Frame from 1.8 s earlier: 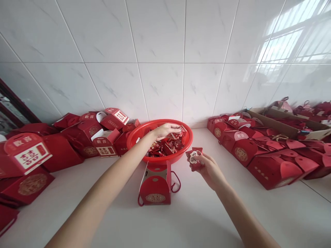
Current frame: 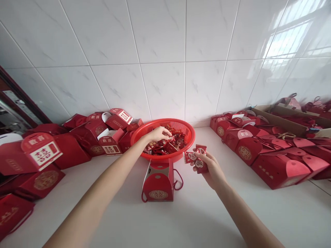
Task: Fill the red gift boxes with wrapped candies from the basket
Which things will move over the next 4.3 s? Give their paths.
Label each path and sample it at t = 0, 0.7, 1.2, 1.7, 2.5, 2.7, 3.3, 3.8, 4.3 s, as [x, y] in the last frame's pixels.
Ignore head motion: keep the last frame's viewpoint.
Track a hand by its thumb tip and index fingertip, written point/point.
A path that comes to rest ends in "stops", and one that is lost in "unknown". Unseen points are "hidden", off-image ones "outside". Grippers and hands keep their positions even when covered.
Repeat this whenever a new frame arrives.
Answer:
orange-red candy packet with gold print: hidden hidden hidden hidden [159, 154] [154, 159] hidden hidden hidden
left hand: [169, 139]/[172, 137] [175, 146]/[177, 146] [168, 146]/[172, 147] [170, 150]/[174, 150] [158, 157]/[163, 148] [153, 162]/[160, 152] [153, 168]/[164, 164] [154, 170]/[154, 178] [158, 168]/[140, 185]

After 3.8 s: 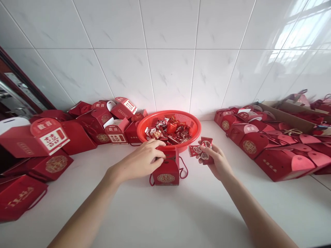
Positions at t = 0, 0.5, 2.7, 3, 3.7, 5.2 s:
red gift box with gold emblem and cord handles: [167, 169] [167, 169] [161, 194] [161, 181] [161, 181] [160, 184]
bunch of red wrapped candies: [203, 151] [201, 152] [162, 155] [170, 143] [165, 161] [162, 173]
left hand: [163, 158]/[162, 166] [167, 157]/[149, 171] [147, 203]/[163, 173] [150, 197]/[164, 166] [151, 193]/[163, 169] [151, 197]/[166, 161]
right hand: [200, 145]/[199, 145] [199, 147]/[198, 148] [154, 172]/[161, 164] [165, 141]/[169, 144] [161, 165]/[163, 167] [168, 169]/[157, 171]

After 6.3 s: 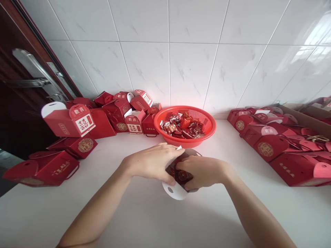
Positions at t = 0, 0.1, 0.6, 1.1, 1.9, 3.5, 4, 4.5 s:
red gift box with gold emblem and cord handles: [180, 175] [181, 177] [180, 176] [181, 175] [187, 172] hidden [189, 173] [191, 172]
left hand: [175, 185]/[186, 161] [176, 186]/[189, 160] [174, 185]/[187, 154] [174, 185]/[187, 156] [179, 177]/[185, 161] unknown
right hand: [189, 188]/[186, 185] [186, 187]/[183, 184] [185, 176]/[181, 176] [191, 179]/[190, 183] [192, 165]/[188, 171] [197, 168]/[194, 173] [191, 173]/[195, 180] [198, 171]/[194, 174]

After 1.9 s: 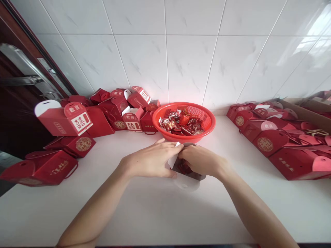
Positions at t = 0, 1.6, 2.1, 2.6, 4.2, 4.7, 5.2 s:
bunch of red wrapped candies: [184, 167] [187, 169] [187, 168] [186, 167] hidden [190, 170] hidden
right hand: [192, 161]/[188, 168] [196, 165]/[193, 170] [190, 170]/[194, 176] [198, 167]/[194, 170] [191, 171]/[192, 178] [195, 164]/[193, 172] [193, 167]/[196, 174]

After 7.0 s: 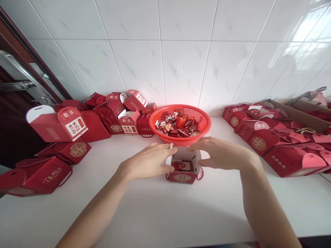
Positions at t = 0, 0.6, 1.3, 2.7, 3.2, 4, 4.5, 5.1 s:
red gift box with gold emblem and cord handles: hidden [183, 168] [183, 168] [182, 168] [188, 170] [199, 167] [224, 167] [228, 165]
right hand: [200, 161]/[189, 155] [192, 164]/[179, 150] [190, 152]/[178, 148] [185, 160]/[187, 160] [191, 162]/[189, 160] [209, 159]/[205, 158] [231, 158]/[224, 155] [222, 165]/[224, 152]

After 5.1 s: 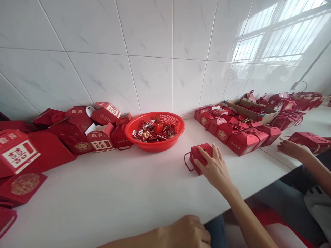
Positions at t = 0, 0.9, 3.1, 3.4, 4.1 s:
red gift box with gold emblem and cord handles: [202, 158] [271, 153] hidden hidden hidden
red gift box with white double-happiness label: [13, 153] hidden hidden [96, 163] [163, 169]
right hand: [197, 159]/[198, 148] [272, 150]/[269, 144] [170, 181]/[167, 188] [171, 171]/[169, 172] [175, 156]/[175, 159]

